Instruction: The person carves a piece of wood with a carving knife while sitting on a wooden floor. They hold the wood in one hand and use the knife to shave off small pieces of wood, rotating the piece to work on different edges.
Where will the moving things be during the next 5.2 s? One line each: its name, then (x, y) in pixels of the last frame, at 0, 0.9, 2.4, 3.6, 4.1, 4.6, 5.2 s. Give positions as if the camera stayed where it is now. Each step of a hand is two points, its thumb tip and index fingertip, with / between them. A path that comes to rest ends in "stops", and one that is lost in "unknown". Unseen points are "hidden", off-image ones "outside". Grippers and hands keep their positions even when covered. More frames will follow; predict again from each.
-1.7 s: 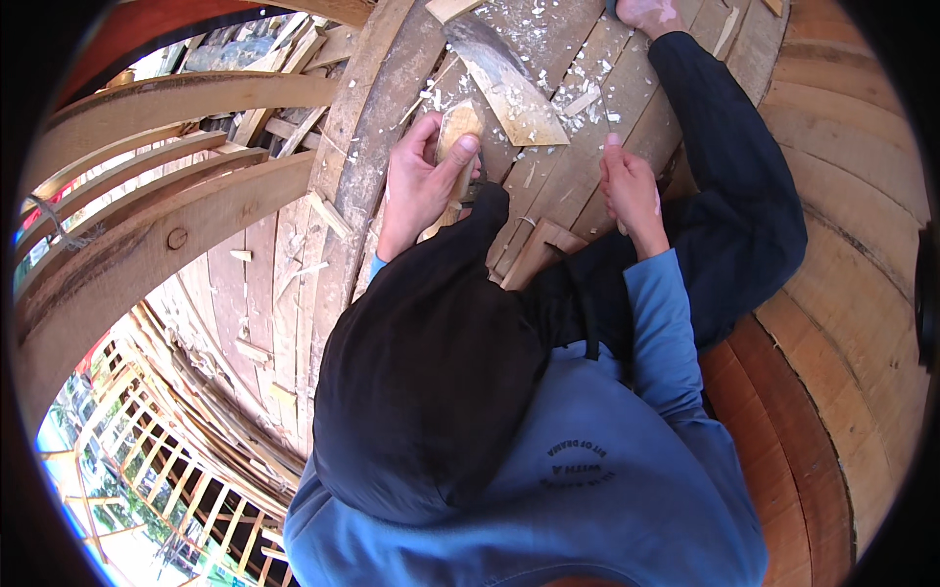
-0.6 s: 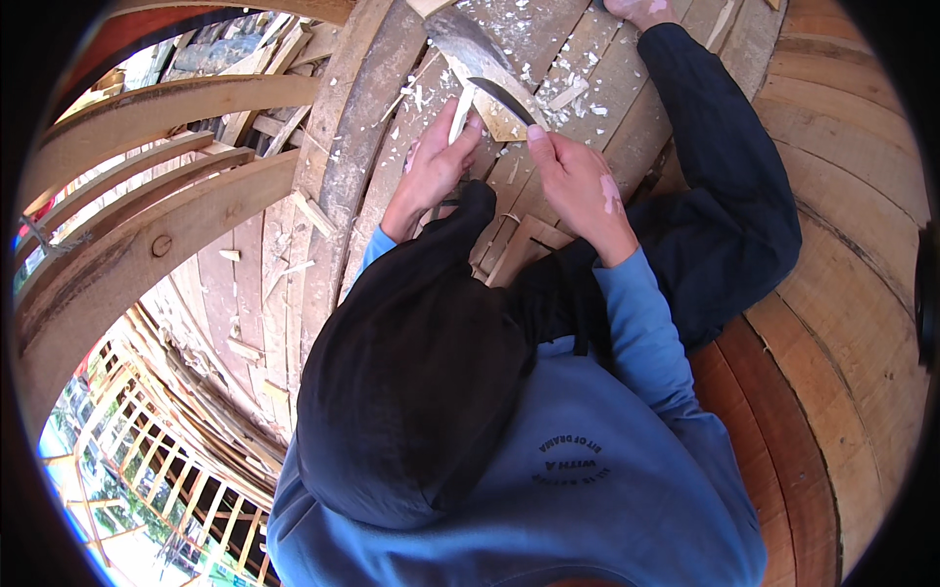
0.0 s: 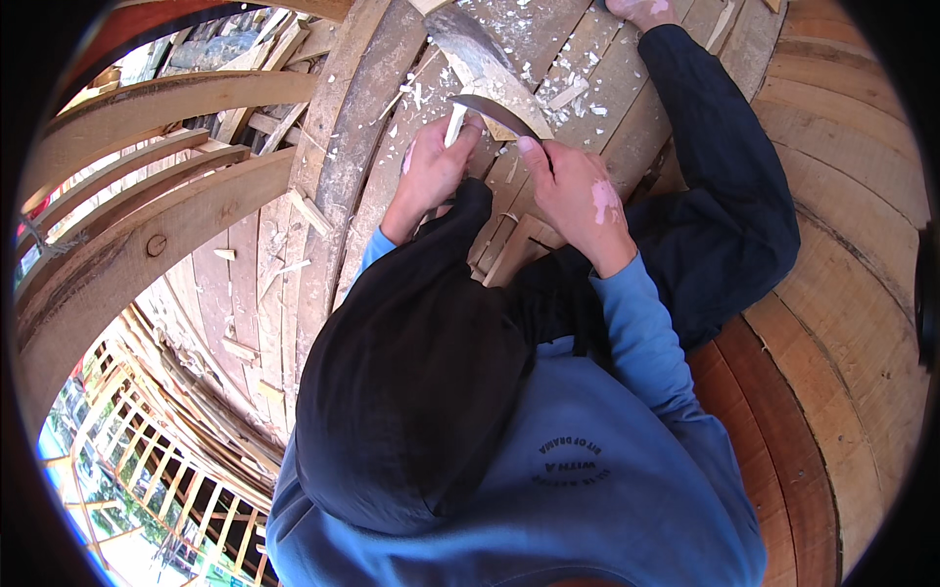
flat carved wooden piece: (454, 129) (459, 119) (446, 126) (436, 137) (442, 138) (454, 126) (448, 137)
curved carving knife: (521, 131) (520, 81) (505, 132) (549, 115) (550, 113) (528, 125) (520, 133)
left hand: (477, 122)/(474, 145) (461, 133)/(444, 133) (450, 140)/(434, 142) (458, 129)/(462, 141) (454, 124)/(458, 133) (458, 125)/(472, 131) (469, 146)/(464, 142)
right hand: (524, 140)/(544, 170) (527, 94)/(543, 136) (512, 143)/(537, 176) (547, 120)/(548, 164) (548, 122)/(559, 161) (529, 137)/(550, 167) (520, 146)/(548, 174)

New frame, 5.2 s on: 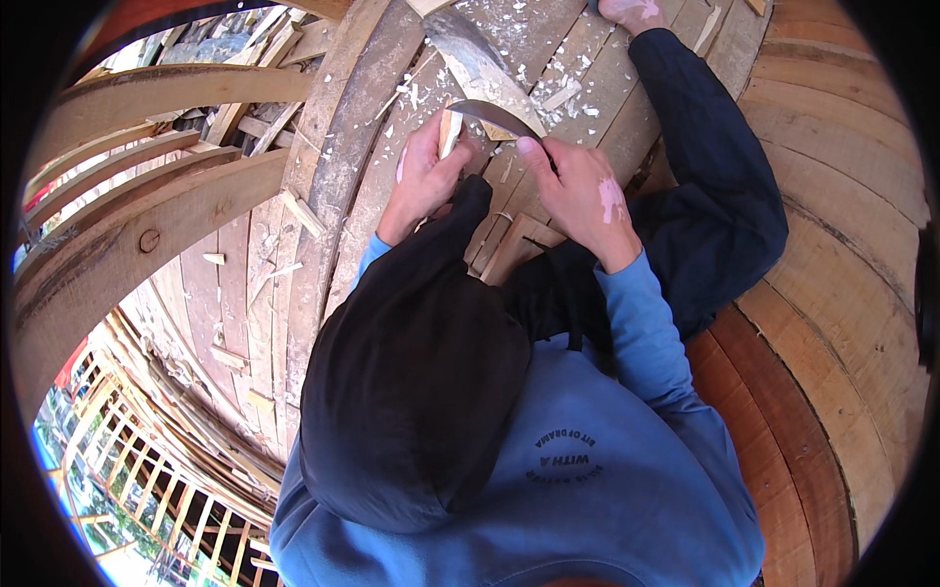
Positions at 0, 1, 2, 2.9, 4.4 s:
flat carved wooden piece: (448, 135) (442, 113) (439, 119) (439, 119) (445, 126)
curved carving knife: (521, 131) (506, 124) (560, 112) (509, 124) (501, 134)
left hand: (470, 144)/(464, 140) (454, 124)/(442, 111) (462, 118)/(457, 120) (457, 116)/(452, 121) (449, 135)/(432, 135)
right hand: (522, 143)/(547, 171) (506, 133)/(531, 161) (558, 108)/(561, 153) (509, 135)/(535, 162) (504, 144)/(531, 173)

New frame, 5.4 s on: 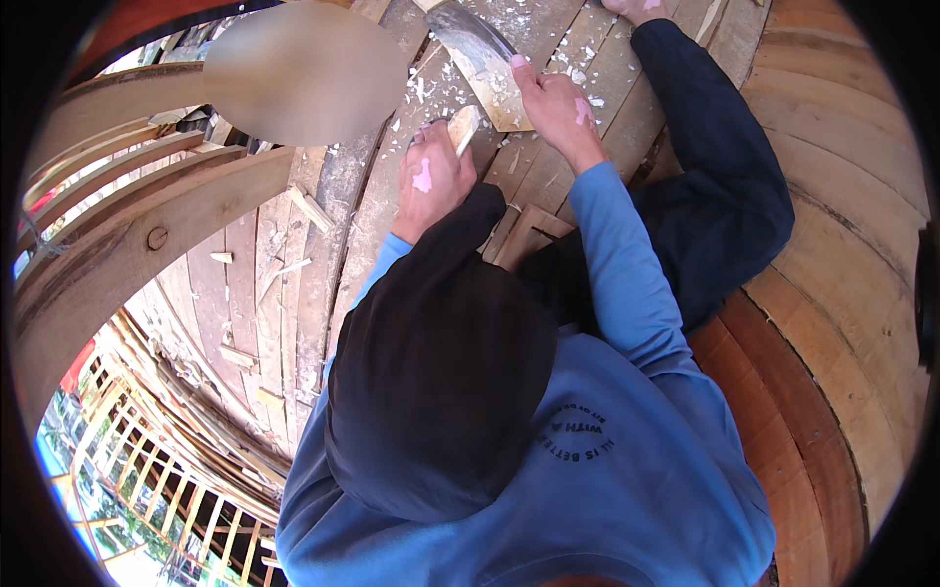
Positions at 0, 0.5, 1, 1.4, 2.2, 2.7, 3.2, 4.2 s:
flat carved wooden piece: (463, 131) (454, 137) (447, 134) (456, 145) (447, 142) (447, 150) (455, 148) (428, 112)
curved carving knife: (507, 53) (499, 139) (499, 134) (517, 45) (504, 137) (564, 51) (535, 126) (565, 108)
left hand: (464, 149)/(448, 144) (459, 144)/(447, 143) (456, 147)/(439, 137) (460, 153)/(448, 136) (456, 145)/(446, 138) (456, 154)/(442, 132) (468, 152)/(446, 133) (453, 102)/(461, 116)
right hand: (511, 63)/(533, 110) (505, 149)/(531, 183) (498, 139)/(526, 168) (520, 59)/(544, 104) (502, 142)/(533, 178) (563, 60)/(569, 112) (486, 146)/(479, 134) (527, 110)/(517, 115)

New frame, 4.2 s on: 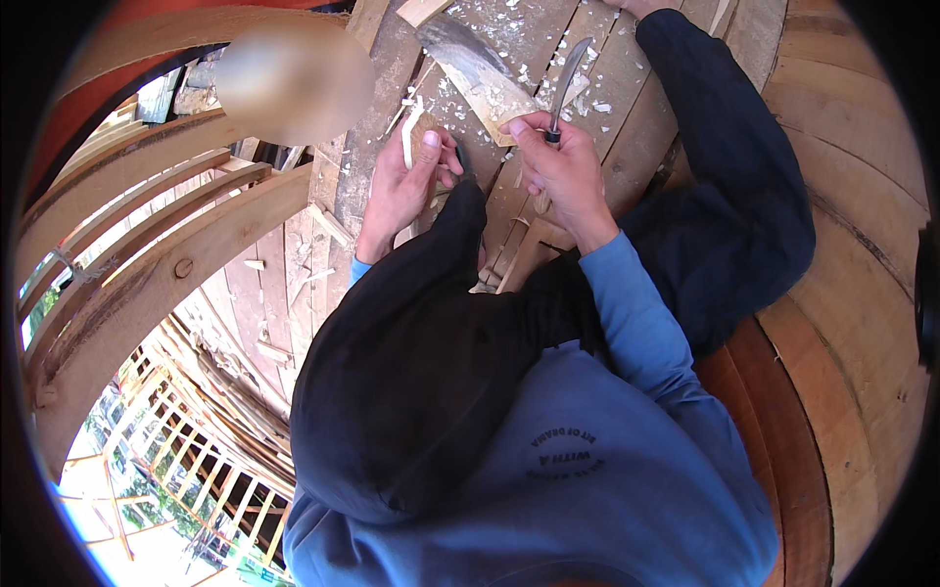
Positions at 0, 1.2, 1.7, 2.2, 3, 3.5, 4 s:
flat carved wooden piece: (411, 138) (433, 64) (440, 60) (449, 64) (433, 81) (429, 81) (436, 69)
curved carving knife: (555, 120) (536, 136) (546, 134) (563, 124) (549, 132) (540, 137) (545, 130)
left hand: (433, 127)/(448, 138) outside outside outside (273, 6)/outside outside outside
right hand: (513, 127)/(506, 132) (490, 158)/(501, 151) (503, 144)/(517, 137) (520, 132)/(536, 124) (510, 162)/(512, 147) (504, 170)/(505, 156) (506, 164)/(512, 148)

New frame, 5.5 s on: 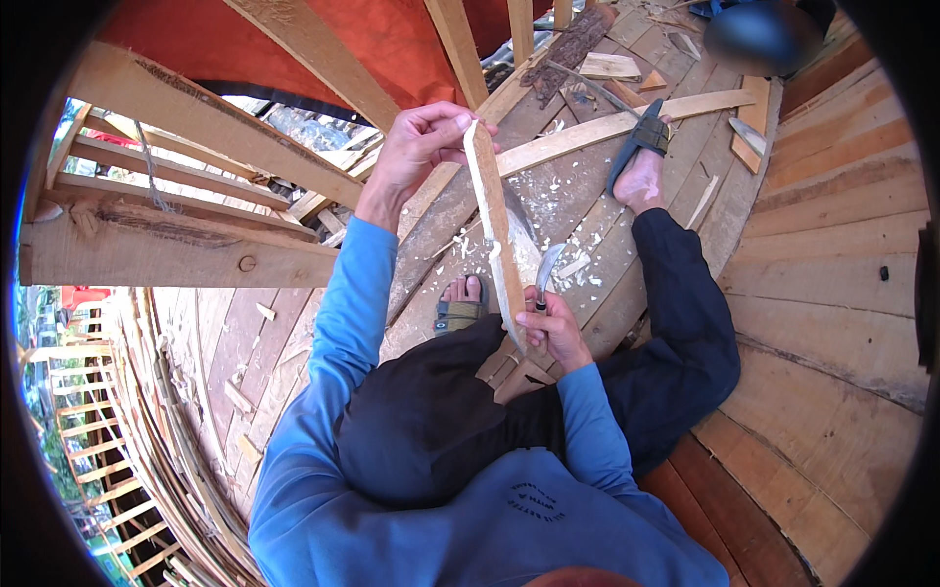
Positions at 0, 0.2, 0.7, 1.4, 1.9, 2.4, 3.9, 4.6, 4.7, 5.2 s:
flat carved wooden piece: (498, 239) (500, 235) (503, 236) (493, 226) (497, 221) (498, 220) (523, 246) (507, 236) (501, 235) (509, 220)
curved carving knife: (540, 291) (544, 288) (543, 287) (553, 281) (557, 284) (556, 290) (565, 293) (583, 297) stops
left hand: (462, 117)/(477, 121) (468, 112)/(484, 115) (478, 121)/(490, 119) (458, 121)/(466, 117) (460, 116)/(461, 116) (448, 105)/(458, 112) (485, 205)/(485, 181) (428, 195)/(444, 176) (421, 196)/(437, 177) (449, 149)/(471, 147)
right hand: (518, 316)/(523, 301) (518, 313)/(527, 300) (519, 311)/(528, 303) (519, 305)/(534, 302) (523, 297)/(537, 297) (520, 295)/(536, 297) (535, 285)/(550, 282) (549, 287)/(566, 286) stops

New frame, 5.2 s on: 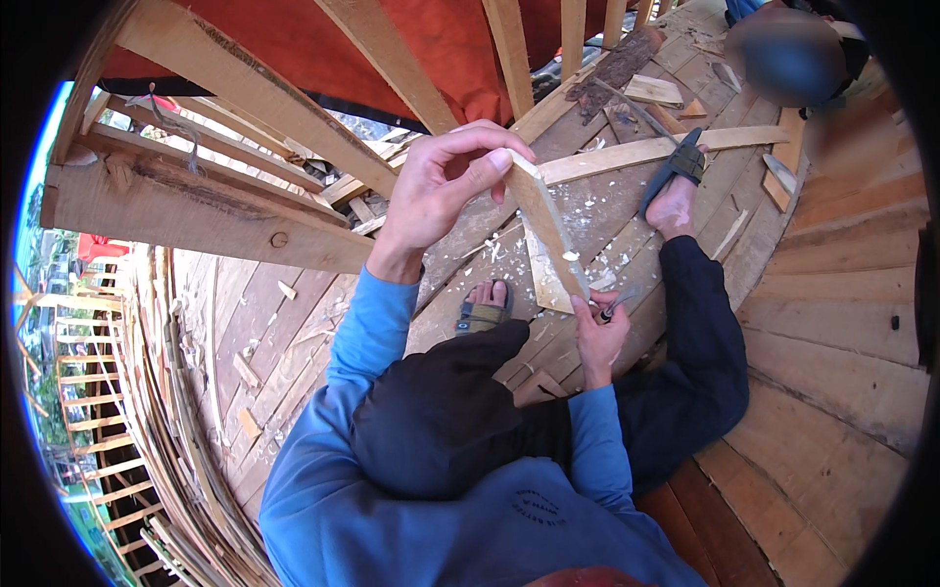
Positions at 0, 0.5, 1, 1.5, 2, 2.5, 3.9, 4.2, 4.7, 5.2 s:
flat carved wooden piece: (549, 232) (574, 223) (555, 235) (572, 223) (496, 216) (544, 271) (530, 271) (531, 275) stops
curved carving knife: (608, 310) (621, 295) (608, 292) (594, 289) (584, 287) (582, 270) (573, 276) (576, 274) (574, 273) (587, 275)
left hand: (509, 156)/(529, 157) (553, 124)/(568, 128) (525, 143)/(539, 153) (583, 224)/(589, 231) (487, 230)/(484, 246) (533, 289)/(524, 269) (520, 282)/(509, 308) (520, 285)/(508, 308) (523, 289)/(510, 304) (521, 294)/(511, 302)
right hand: (575, 298)/(587, 299) (584, 293)/(596, 298) (573, 300)/(579, 295) (568, 294)/(563, 297) (578, 282)/(569, 312) (582, 278)/(578, 307) (577, 282)/(585, 320) (578, 279)/(580, 319) (578, 280)/(590, 316) (587, 278)/(587, 325)

